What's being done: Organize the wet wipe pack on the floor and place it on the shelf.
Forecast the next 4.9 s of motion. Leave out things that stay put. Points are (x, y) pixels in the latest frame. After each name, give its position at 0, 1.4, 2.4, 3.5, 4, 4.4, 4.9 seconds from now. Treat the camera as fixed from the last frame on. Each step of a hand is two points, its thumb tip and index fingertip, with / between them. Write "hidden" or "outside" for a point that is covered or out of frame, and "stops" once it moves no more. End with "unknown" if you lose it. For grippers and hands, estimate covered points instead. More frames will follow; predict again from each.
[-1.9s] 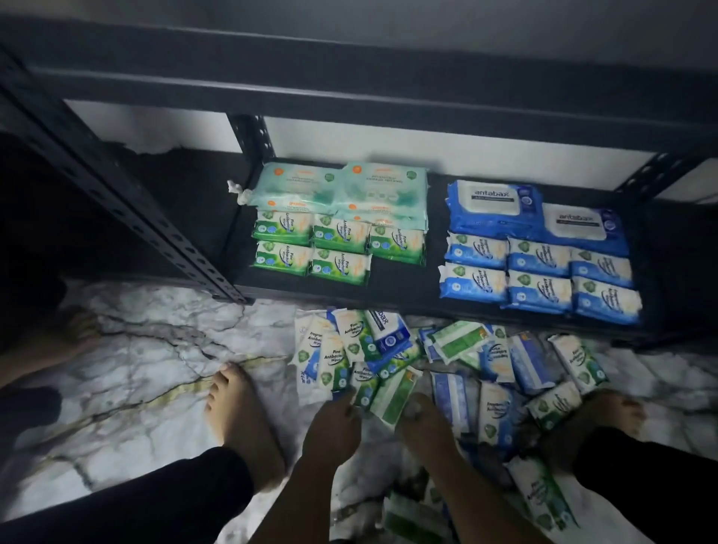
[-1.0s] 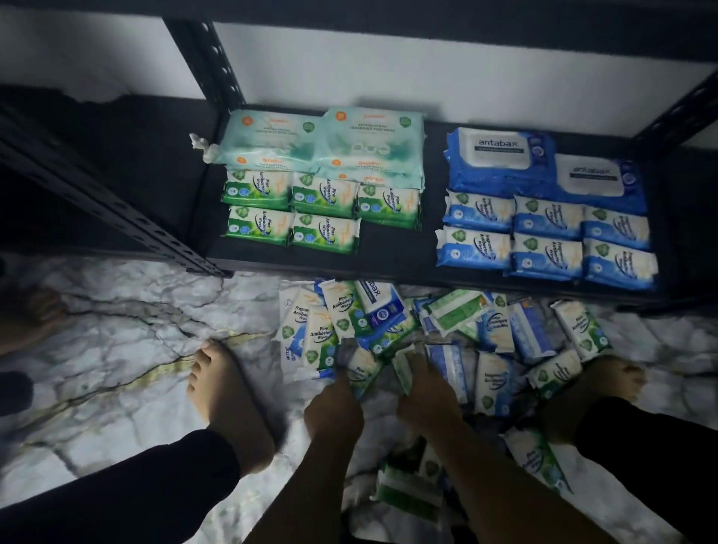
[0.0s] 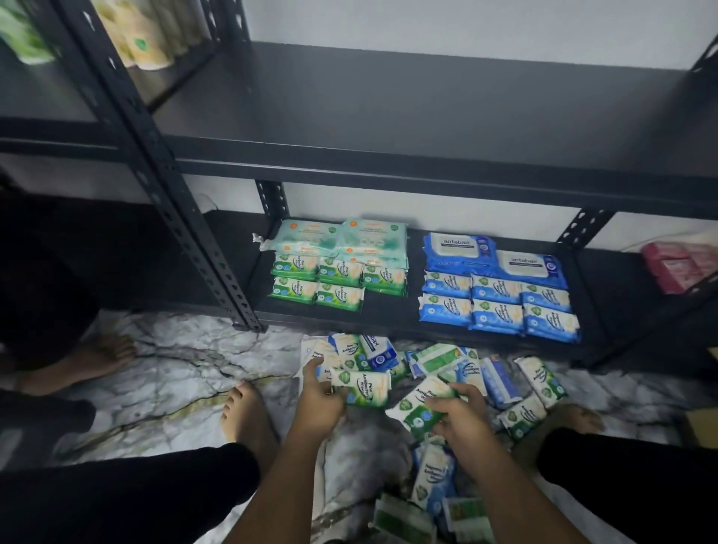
small green wet wipe pack: (361, 387) (338, 292) stops
small green wet wipe pack: (422, 406) (383, 299) stops
small green wet wipe pack: (331, 378) (331, 378) (331, 378) (332, 372) (332, 388) (325, 354) (317, 310)
small green wet wipe pack: (399, 368) (399, 368) (399, 368) (384, 375) (405, 393) (409, 393) (389, 330)
left hand: (345, 394)/(330, 363) (323, 286)/(313, 274) (321, 359)/(323, 361) (330, 377)/(324, 372) (340, 389)/(330, 389) unknown
right hand: (425, 408)/(441, 391) (393, 294)/(402, 302) (401, 395)/(394, 400) (384, 377)/(400, 367) (411, 395)/(428, 377) (410, 398)/(431, 390) (395, 335)/(411, 325)

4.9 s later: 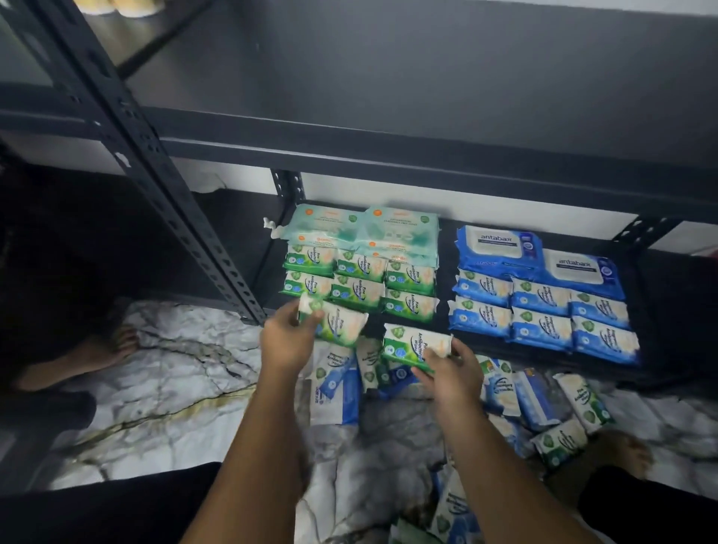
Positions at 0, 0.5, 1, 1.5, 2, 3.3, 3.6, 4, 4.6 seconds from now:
small green wet wipe pack: (333, 321) (302, 280) stops
small green wet wipe pack: (416, 347) (418, 308) (412, 302) stops
large blue Antabax wipe pack: (335, 402) (335, 402) (335, 402) (335, 402) (335, 402) (356, 387) (357, 410) (369, 407) (380, 413)
large blue Antabax wipe pack: (397, 379) (397, 379) (397, 379) (397, 379) (397, 379) (441, 431) (447, 432) (438, 426) (454, 432)
left hand: (322, 311)/(314, 302) (288, 268)/(281, 274) (290, 275)/(283, 282) (291, 273)/(277, 276) (295, 394)/(281, 386) (354, 410)/(343, 390) (368, 463)/(351, 410) (372, 434)/(341, 386) (358, 444)/(382, 384)
right hand: (424, 354)/(442, 341) (425, 311)/(446, 302) (421, 301)/(432, 294) (417, 300)/(434, 302) (407, 373)/(408, 369) (475, 441)/(472, 432) (460, 464)/(490, 426) (427, 455)/(461, 401) (429, 453)/(472, 404)

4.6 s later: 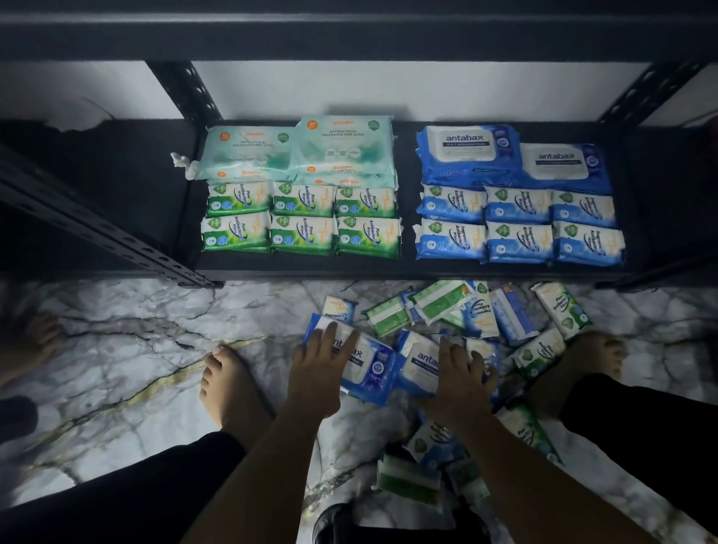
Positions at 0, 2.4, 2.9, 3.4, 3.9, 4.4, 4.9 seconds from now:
large blue Antabax wipe pack: (353, 359) (478, 132) stops
large blue Antabax wipe pack: (432, 366) (563, 153) (571, 155) stops
small green wet wipe pack: (408, 480) (408, 480) (408, 480) (408, 480) (415, 482) (408, 475) (411, 442)
small green wet wipe pack: (528, 433) (528, 433) (528, 433) (518, 423) (510, 420) (502, 412) (469, 390)
left hand: (333, 394)/(350, 330) (477, 165)/(488, 125) (393, 293)/(391, 264) (382, 477)/(374, 450) (386, 489)/(390, 445) (397, 487)/(393, 451) (399, 418)/(396, 413)
right hand: (407, 392)/(449, 335) (566, 184)/(548, 145) (535, 232)/(548, 194) (517, 440)/(532, 446) (515, 449)/(538, 431) (515, 437)/(515, 434) (484, 420)/(501, 344)

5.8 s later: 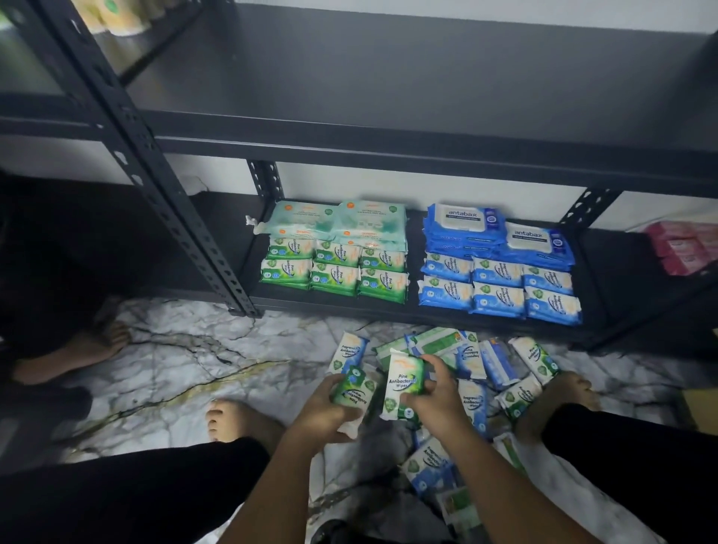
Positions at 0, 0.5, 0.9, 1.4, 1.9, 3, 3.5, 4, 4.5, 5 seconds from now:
small green wet wipe pack: (355, 399) (311, 378) (279, 346) (273, 345) stops
small green wet wipe pack: (403, 387) (370, 379) (324, 354) (303, 342) stops
small green wet wipe pack: (368, 386) (368, 386) (368, 386) (368, 386) (368, 386) (372, 385) (378, 396) (365, 377) (323, 373) (271, 352)
small green wet wipe pack: (510, 452) (510, 452) (510, 452) (510, 452) (510, 452) (505, 451) (500, 444) (444, 395) (387, 370) (336, 357)
left hand: (361, 413)/(350, 380) (301, 352)/(307, 338) (284, 342)/(278, 314) (276, 339)/(274, 318) (273, 337)/(263, 321) (382, 407)/(353, 380) (385, 418)/(362, 401) (379, 407)/(356, 378) (319, 370)/(313, 363) (269, 354)/(265, 322)
right hand: (402, 402)/(418, 358) (370, 393)/(387, 354) (326, 366)/(338, 340) (303, 347)/(314, 327) (310, 344)/(328, 321) (493, 467)/(520, 457) (489, 455)/(509, 452) (447, 386)/(445, 390) (384, 379)/(408, 338) (327, 363)/(352, 339)

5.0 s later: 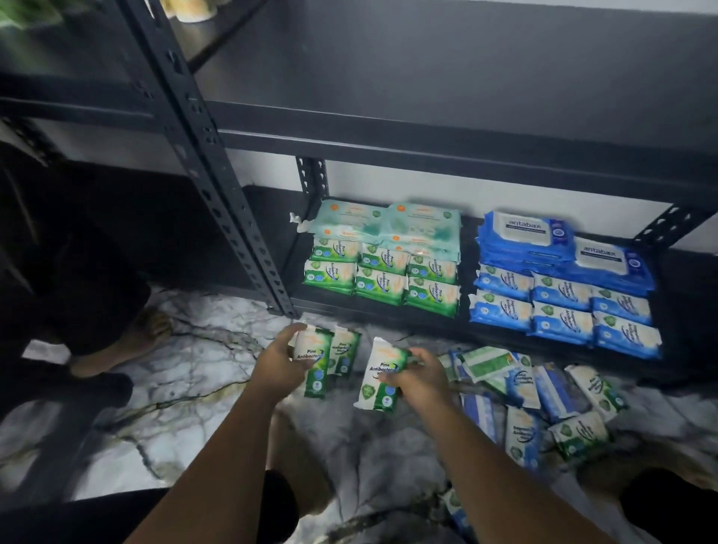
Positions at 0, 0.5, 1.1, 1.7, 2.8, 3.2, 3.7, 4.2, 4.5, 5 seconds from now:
small green wet wipe pack: (313, 361) (305, 340) (309, 346) stops
small green wet wipe pack: (383, 375) (342, 345) stops
small green wet wipe pack: (448, 366) (448, 366) (448, 366) (448, 366) (442, 368) (438, 373) (442, 395) (387, 397) (344, 418) (296, 404)
small green wet wipe pack: (488, 362) (488, 362) (488, 362) (488, 362) (483, 364) (515, 376) (520, 416) (458, 434) (413, 434) (343, 411)
left hand: (311, 364)/(309, 329) (306, 337)/(301, 310) (307, 345)/(303, 320) (354, 357)/(355, 338) (447, 385)/(432, 359) (445, 396)/(424, 376) (447, 410)/(446, 400) (397, 398)/(401, 400) (352, 413)/(341, 397) (299, 401)/(299, 376)
right hand: (373, 380)/(399, 355) (343, 350)/(359, 333) (334, 346)/(350, 329) (460, 406)/(451, 411) (478, 384)/(483, 354) (493, 390)/(525, 374) (534, 411)/(523, 407) (459, 437)/(475, 399) (417, 446)/(425, 408) (348, 409)/(355, 386)

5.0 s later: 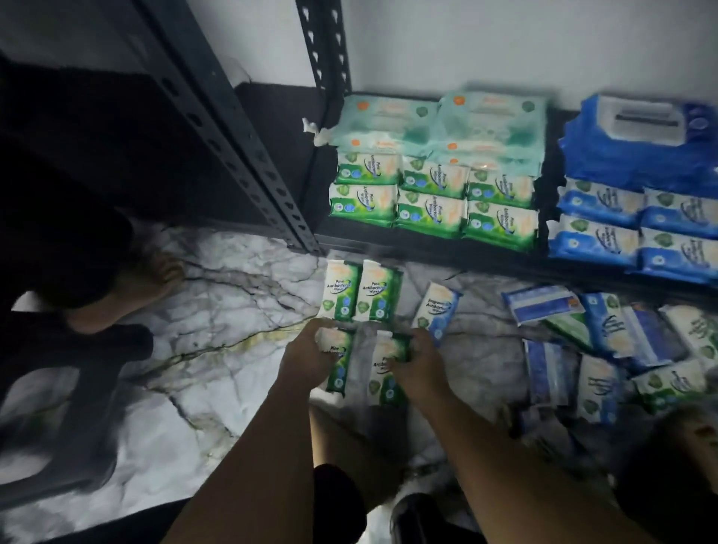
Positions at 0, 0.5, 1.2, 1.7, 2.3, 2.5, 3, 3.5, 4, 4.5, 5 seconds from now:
small green wet wipe pack: (388, 367) (368, 358) stops
small green wet wipe pack: (572, 329) (572, 329) (572, 329) (572, 329) (572, 329) (572, 329) (604, 347) (602, 386) (496, 394) (474, 404) (348, 379)
small green wet wipe pack: (670, 385) (670, 385) (670, 385) (670, 385) (667, 382) (663, 378) (682, 384) (696, 396) (583, 406) (546, 401) (430, 388)
small blue wet wipe pack: (542, 303) (542, 303) (542, 303) (542, 303) (541, 298) (527, 300) (525, 310) (526, 319) stops
left hand: (336, 358)/(334, 330) (335, 353)/(329, 320) (366, 342)/(359, 331) (542, 384)/(543, 358) (565, 342)/(569, 319) (562, 345)/(579, 309) (612, 357)/(587, 326) (618, 372)/(614, 378) (501, 412)/(499, 381) (458, 391)/(462, 369) (346, 379)/(346, 339)
right hand: (394, 365)/(401, 340) (377, 353)/(381, 330) (448, 372)/(448, 374) (717, 431)/(700, 430) (686, 369)/(677, 392) (667, 365)/(695, 398) (677, 376)/(704, 404) (692, 410)/outside (585, 432)/(629, 374) (556, 422)/(576, 378) (437, 406)/(450, 370)

